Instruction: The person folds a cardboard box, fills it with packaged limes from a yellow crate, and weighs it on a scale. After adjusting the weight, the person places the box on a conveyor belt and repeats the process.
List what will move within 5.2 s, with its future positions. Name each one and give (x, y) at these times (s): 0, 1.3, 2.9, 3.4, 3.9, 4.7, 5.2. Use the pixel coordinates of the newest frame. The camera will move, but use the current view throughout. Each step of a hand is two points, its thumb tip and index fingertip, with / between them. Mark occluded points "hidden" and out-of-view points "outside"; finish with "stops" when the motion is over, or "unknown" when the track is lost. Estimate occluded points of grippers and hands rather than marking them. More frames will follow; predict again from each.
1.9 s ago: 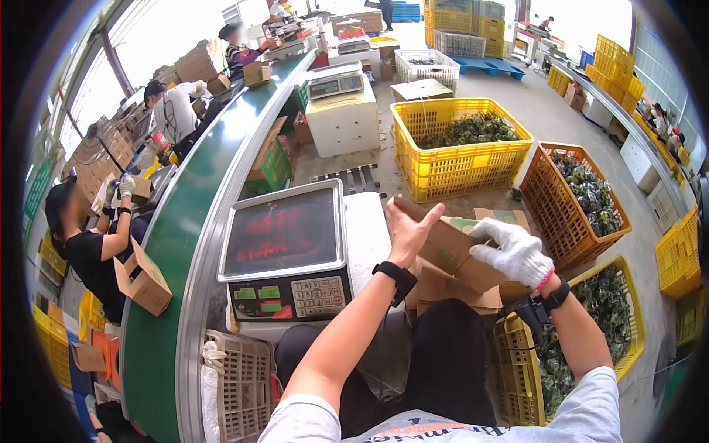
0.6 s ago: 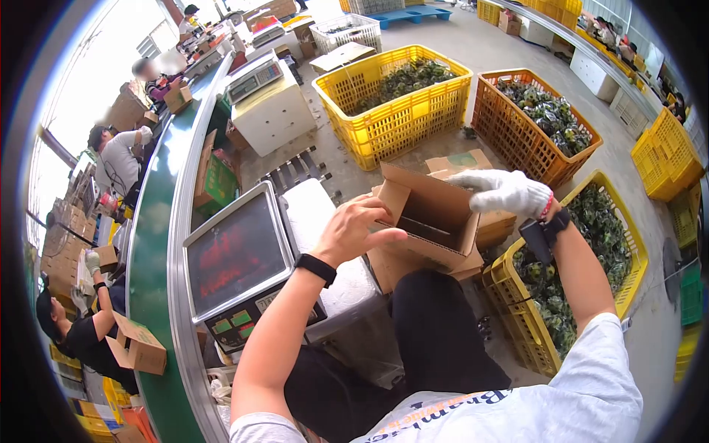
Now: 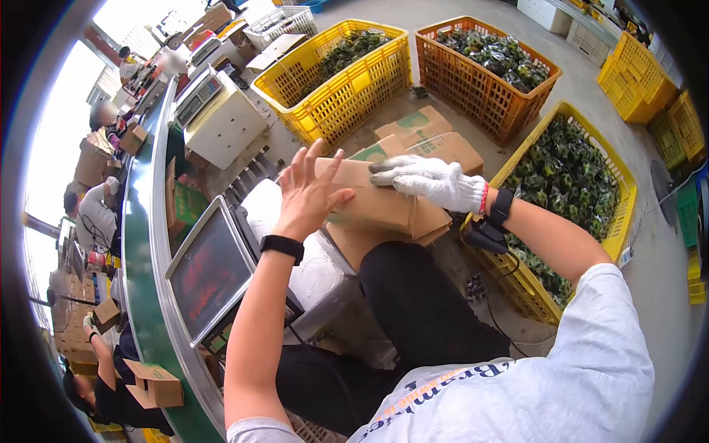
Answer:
brown cardboard box with green print: (371, 199) (385, 187) (552, 208) (550, 197) (523, 164) (173, 265) (175, 271)
left hand: (351, 193)/(341, 150) (370, 227)/(378, 171) (546, 207)/(524, 172) (543, 193)/(513, 175) (457, 186)/(507, 200) (177, 299)/(188, 272) (178, 305)/(194, 277)
right hand: (400, 188)/(381, 178) (405, 177)/(419, 147) (571, 238)/(568, 230) (584, 201)/(568, 191) (661, 155)/(635, 124) (506, 235)/(520, 213) (512, 220)/(526, 206)

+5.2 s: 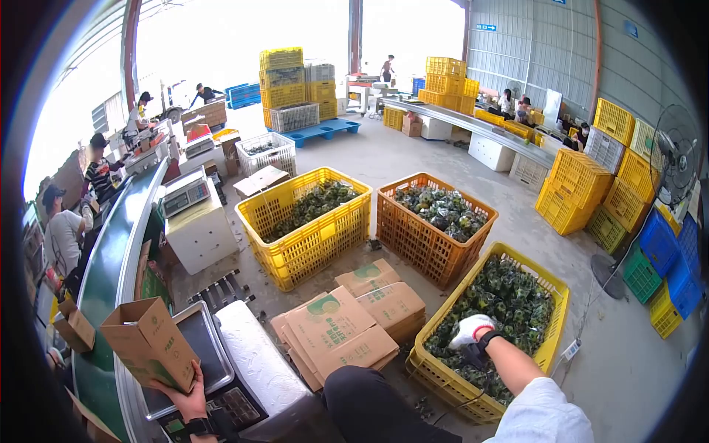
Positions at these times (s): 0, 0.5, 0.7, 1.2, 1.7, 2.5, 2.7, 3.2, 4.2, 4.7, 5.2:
brown cardboard box with green print: (150, 346) (149, 352) (148, 353) (144, 360) (157, 357) (150, 351) stops
plastic-wrapped lime: hidden (123, 304) (122, 321) hidden hidden hidden hidden hidden hidden hidden hidden
left hand: (150, 375)/(168, 358) (151, 381)/(166, 361) (152, 384)/(166, 363) (179, 373)/(198, 368) (153, 337)/(149, 341) (180, 341)/(167, 328) (310, 383)/(300, 377) (299, 376)/(299, 373) (279, 371)/(280, 367) (278, 375)/(279, 372) (264, 377)/(266, 376)
right hand: (448, 345)/(461, 334) (128, 318)/(132, 289) (128, 339)/(133, 312) (171, 361)/(162, 340) (157, 349)/(150, 332) (452, 326)/(458, 326) (453, 336)/(456, 339) (456, 325)/(458, 327) (119, 327)/(114, 317) (116, 286)/(115, 282) (131, 328)/(128, 319)

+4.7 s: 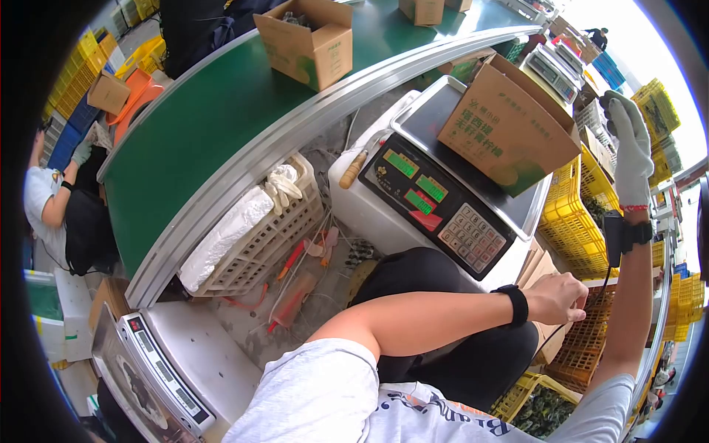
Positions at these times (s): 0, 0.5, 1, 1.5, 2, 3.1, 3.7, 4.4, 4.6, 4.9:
brown cardboard box with green print: (507, 124) (507, 124) (504, 129) (498, 131) (487, 135) (297, 42) (298, 40) (318, 39) (306, 41) (317, 41)
left hand: (581, 317)/(572, 310) (586, 310)/(578, 307) (472, 56)/(467, 57) (483, 105)/(472, 111) (467, 99)/(472, 103) (240, 57)/(264, 69) (259, 71)/(292, 76) (323, 36)/(271, 54) (301, 33)/(290, 53) (290, 27)/(275, 37)
right hand: (615, 107)/(606, 95) (576, 124)/(571, 110) (542, 155)/(535, 136) (549, 155)/(553, 138) (592, 200)/(589, 181) (517, 157)/(507, 125) (344, 71)/(346, 73) (590, 242)/(587, 228) (572, 287)/(581, 280) (547, 326)/(556, 333)

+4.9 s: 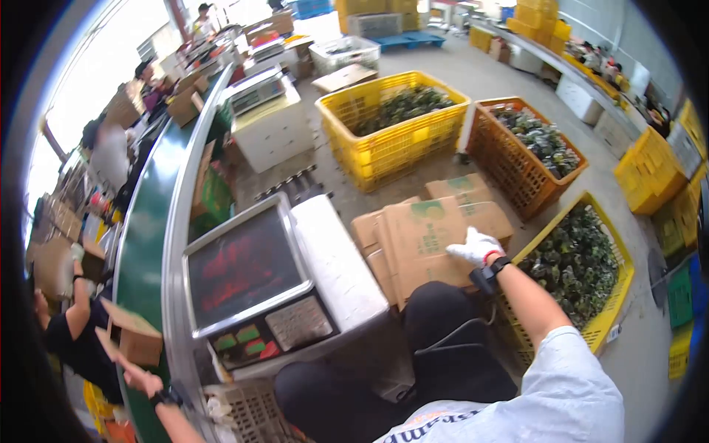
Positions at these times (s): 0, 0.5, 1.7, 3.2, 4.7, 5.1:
brown cardboard box with green print: (430, 244) (424, 242) (431, 243) (428, 242) (562, 280) (563, 282)
left hand: (116, 351)/(121, 354) (417, 254)/(395, 241) (387, 213)/(369, 206) (423, 232)/(401, 196) (576, 274)/(569, 244) (576, 264)/(560, 245)
right hand: (450, 249)/(471, 232) (456, 236)/(471, 231) (457, 226)/(451, 219) (465, 240)/(458, 216) (557, 319)/(552, 314) (560, 314)/(550, 314)

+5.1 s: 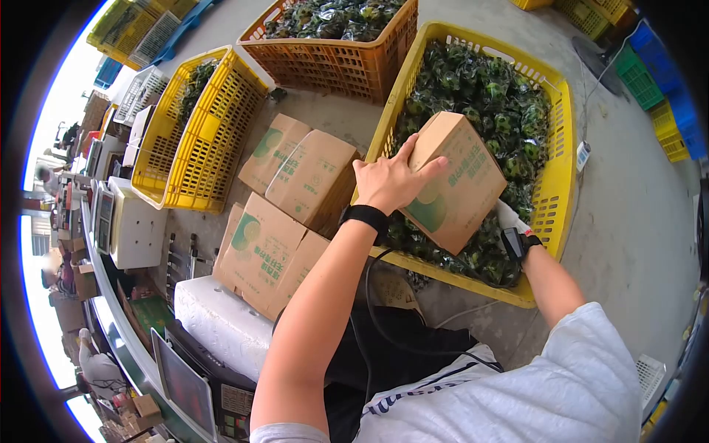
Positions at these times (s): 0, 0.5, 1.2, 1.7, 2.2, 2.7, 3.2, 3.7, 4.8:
brown cardboard box with green print: (452, 183) (443, 161) (302, 192) (280, 227) (243, 241) (159, 393) (169, 407) stops
handful of wrapped limes: hidden hidden (288, 238) (277, 277) hidden hidden hidden hidden hidden
plastic-wrapped lime: hidden hidden hidden (414, 202) (97, 273) hidden hidden hidden hidden
left hand: (447, 164)/(413, 137) (418, 146)/(388, 123) (211, 259)/(263, 237) (205, 304)/(249, 272) (201, 341)/(230, 293) (190, 425)/(175, 389) (179, 442)/(168, 431) (177, 429)/outside (213, 411)/(195, 396)
right hand: (489, 197)/(478, 199) (512, 163)/(486, 155) (436, 244)/(464, 193) (403, 220)/(405, 190) (128, 324)/(101, 245) (158, 440)/(142, 420) (158, 430)/(151, 421) (156, 427)/(157, 419) (457, 201)/(456, 195)

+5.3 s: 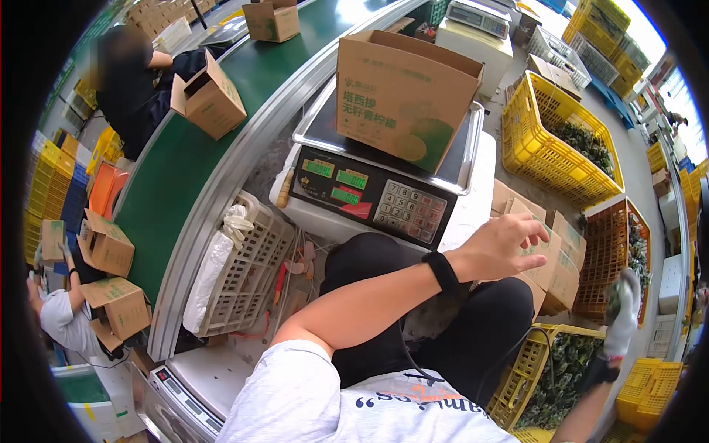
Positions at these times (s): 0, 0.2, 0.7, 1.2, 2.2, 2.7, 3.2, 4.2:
plastic-wrapped lime: (615, 297) (600, 193) (606, 275) hidden hidden hidden hidden hidden
left hand: (543, 262)/(540, 242) (540, 248)/(537, 233) (543, 253)/(540, 243) (536, 260)/(536, 249) (508, 224)/(502, 219) (509, 229)/(502, 222) (505, 231)/(497, 225) (497, 236)/(487, 229)
right hand: (626, 288)/(623, 273) (601, 194)/(604, 163) (627, 252)/(612, 247) (569, 380)/(570, 376) (541, 370)/(554, 348) (549, 369)/(556, 358) (533, 387)/(535, 369) (535, 385)/(536, 378)

